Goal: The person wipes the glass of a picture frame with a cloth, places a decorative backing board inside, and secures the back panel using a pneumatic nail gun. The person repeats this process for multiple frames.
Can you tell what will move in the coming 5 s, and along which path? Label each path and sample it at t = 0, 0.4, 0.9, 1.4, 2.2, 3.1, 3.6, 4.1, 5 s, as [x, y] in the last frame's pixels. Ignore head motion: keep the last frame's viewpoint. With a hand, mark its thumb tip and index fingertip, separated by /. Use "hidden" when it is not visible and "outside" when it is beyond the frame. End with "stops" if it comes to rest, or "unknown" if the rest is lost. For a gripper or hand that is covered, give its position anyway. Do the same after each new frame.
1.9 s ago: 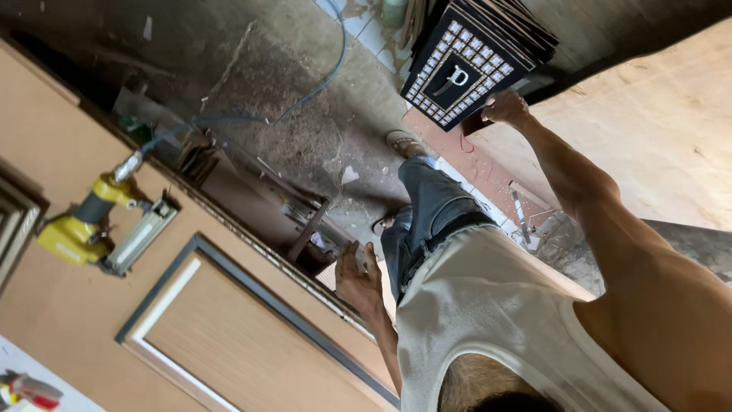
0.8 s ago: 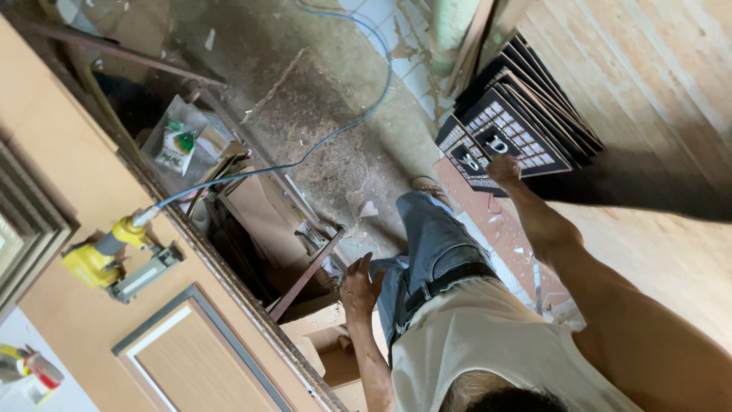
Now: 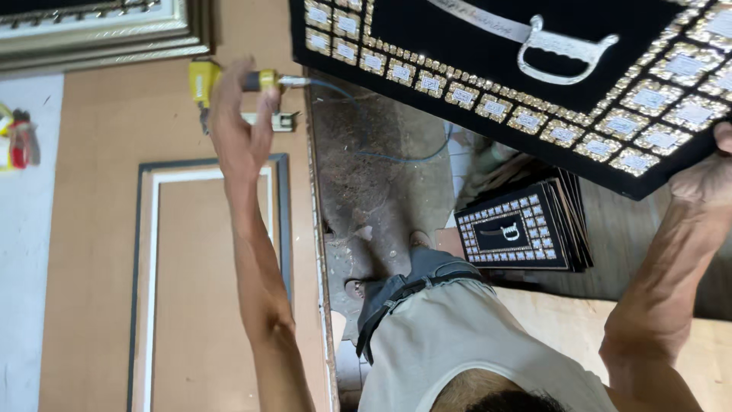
black decorative backing board with sword: [526, 57] [246, 138] [159, 317] [206, 286] [210, 275] [247, 310] [249, 310] [248, 304] [232, 296]
left hand: [271, 91]/[250, 63] outside/[27, 303] outside outside outside outside outside outside outside
right hand: [703, 139]/[710, 106] [428, 29]/[413, 7] [152, 118]/[119, 116] [217, 147]/[187, 145] [221, 155]/[196, 148] unknown

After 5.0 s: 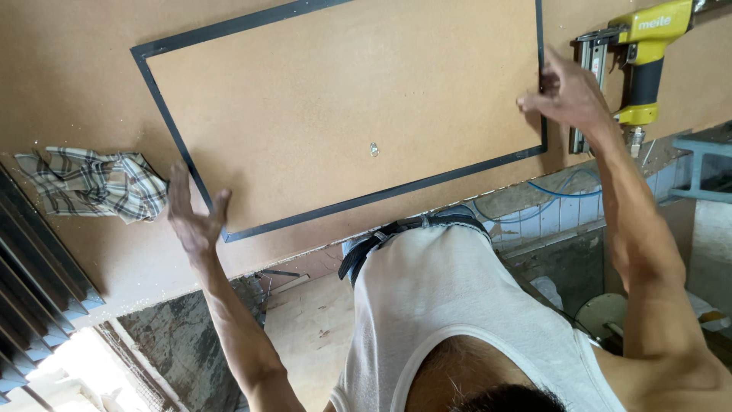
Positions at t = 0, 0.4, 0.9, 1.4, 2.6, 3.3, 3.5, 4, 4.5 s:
black decorative backing board with sword: [352, 112] [359, 100] [363, 103] [335, 119] stops
yellow pneumatic nail gun: [631, 69] [631, 69] [631, 69] [624, 63] [592, 155] [585, 156] [598, 118] [583, 64] [610, 53]
left hand: [227, 189]/[184, 162] [199, 67]/[179, 48] [252, 67]/[217, 37] [508, 96]/[512, 48] [521, 99]/[522, 51] [522, 93]/[525, 56] [520, 61]/[529, 37] [509, 21]/[524, 7] unknown
right hand: [519, 106]/[541, 48] [506, 7]/outside [510, 47]/[522, 38] [583, 84]/[608, 66] [594, 178]/[599, 151] [591, 181]/[597, 147] [597, 152]/[607, 115] [590, 103]/[602, 62] [604, 106]/[615, 95]

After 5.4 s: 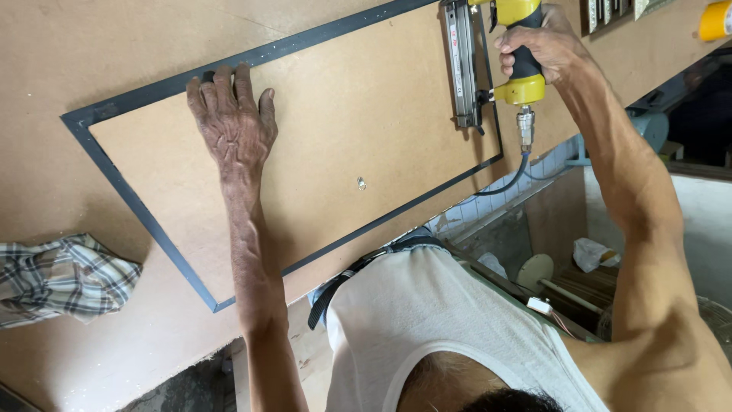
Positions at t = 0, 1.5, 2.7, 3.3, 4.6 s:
yellow pneumatic nail gun: [503, 51] [390, 61] [228, 116] [184, 142] [289, 230]
left hand: [270, 93]/[239, 72] [264, 95]/[224, 66] [215, 168]/[125, 152] [217, 176]/[175, 166] [240, 250]/[203, 241]
right hand: [502, 47]/[506, 38] [389, 87]/[379, 63] [248, 152]/[227, 127] [209, 174]/[202, 154] [319, 261]/[310, 245]

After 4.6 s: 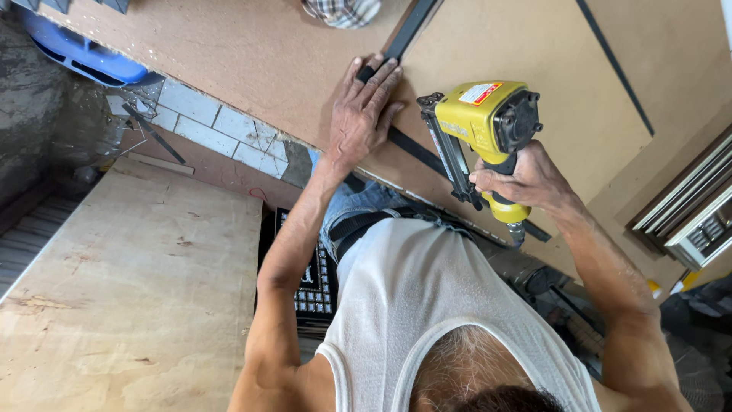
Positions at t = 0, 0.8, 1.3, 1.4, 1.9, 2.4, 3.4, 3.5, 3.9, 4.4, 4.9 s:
black decorative backing board with sword: [526, 66] [526, 66] [526, 66] [526, 66] [526, 66] [526, 66] [526, 66] [526, 66] [526, 66] [526, 66] [549, 126]
gold picture frame with black back: [526, 66] [526, 66] [526, 66] [526, 66] [526, 66] [526, 66] [526, 66] [526, 66] [526, 66] [526, 66] [549, 126]
yellow pneumatic nail gun: [486, 137] [474, 199] [490, 240] [502, 244] [535, 237] [544, 245] [576, 275] [576, 274] [582, 274] [606, 250] [623, 253]
left hand: [402, 108]/[399, 70] [384, 131]/[395, 101] [444, 186]/[503, 147] [446, 185]/[505, 149] [450, 188]/[503, 151] [450, 188]/[505, 152] [497, 214]/[530, 198] [497, 213]/[529, 198] [499, 212]/[531, 198] [514, 171]/[519, 146] outside
right hand: [475, 179]/[478, 162] [456, 232]/[461, 216] [466, 265]/[474, 261] [472, 264]/[478, 261] [492, 259]/[498, 248] [506, 269]/[508, 260] [532, 284]/[534, 278] [532, 283]/[535, 279] [538, 284]/[542, 277] [582, 248]/[583, 241] [574, 177]/[565, 176]

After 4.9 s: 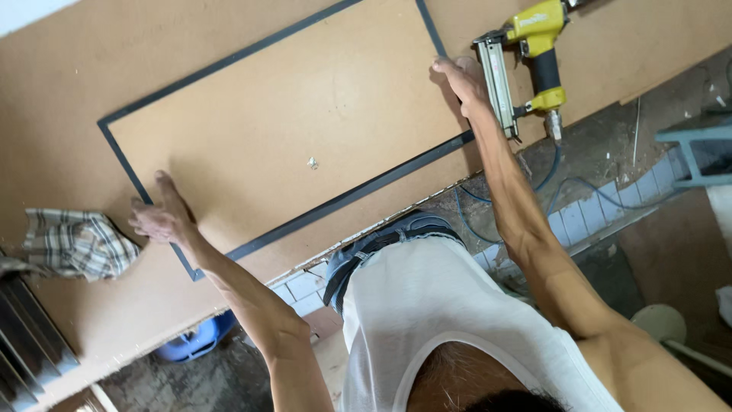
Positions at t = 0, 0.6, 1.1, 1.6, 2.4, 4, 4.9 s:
black decorative backing board with sword: [295, 124] [380, 141] outside outside outside hidden hidden
gold picture frame with black back: [295, 124] [378, 147] [500, 3] outside outside hidden hidden
gold picture frame with black back: hidden hidden hidden hidden hidden outside [307, 137]
left hand: [161, 176]/[137, 200] [231, 240]/[262, 222] [363, 69]/[383, 68] outside/[450, 4] [328, 155]/[338, 147] outside [108, 240]/[100, 241]
right hand: [434, 68]/[441, 69] [641, 116]/[638, 111] [603, 166]/[605, 169] outside outside unknown

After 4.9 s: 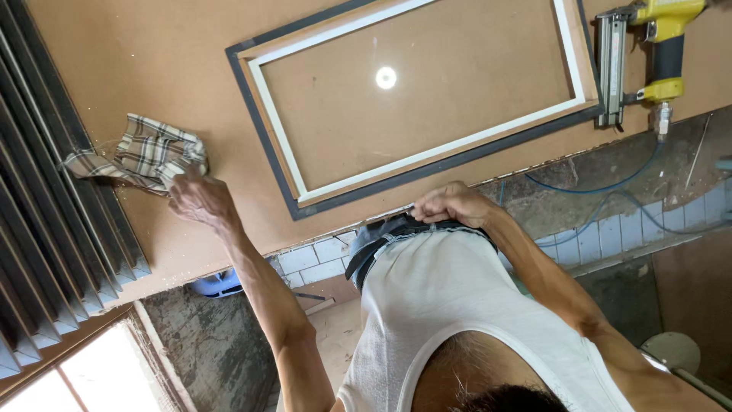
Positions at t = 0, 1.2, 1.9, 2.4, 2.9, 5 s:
plaid cloth: [146, 154] [534, 55] [396, 99] [436, 77] [389, 102] [430, 124]
left hand: [191, 168]/[184, 167] [261, 110]/[239, 101] [268, 123]/[252, 114] [263, 116]/[246, 105] [266, 113]/[250, 102] unknown
right hand: [431, 194]/[417, 191] [551, 50]/[545, 50] [385, 110]/[370, 61] [409, 81]/[412, 40] [378, 132]/[371, 82] [421, 150]/[407, 99]

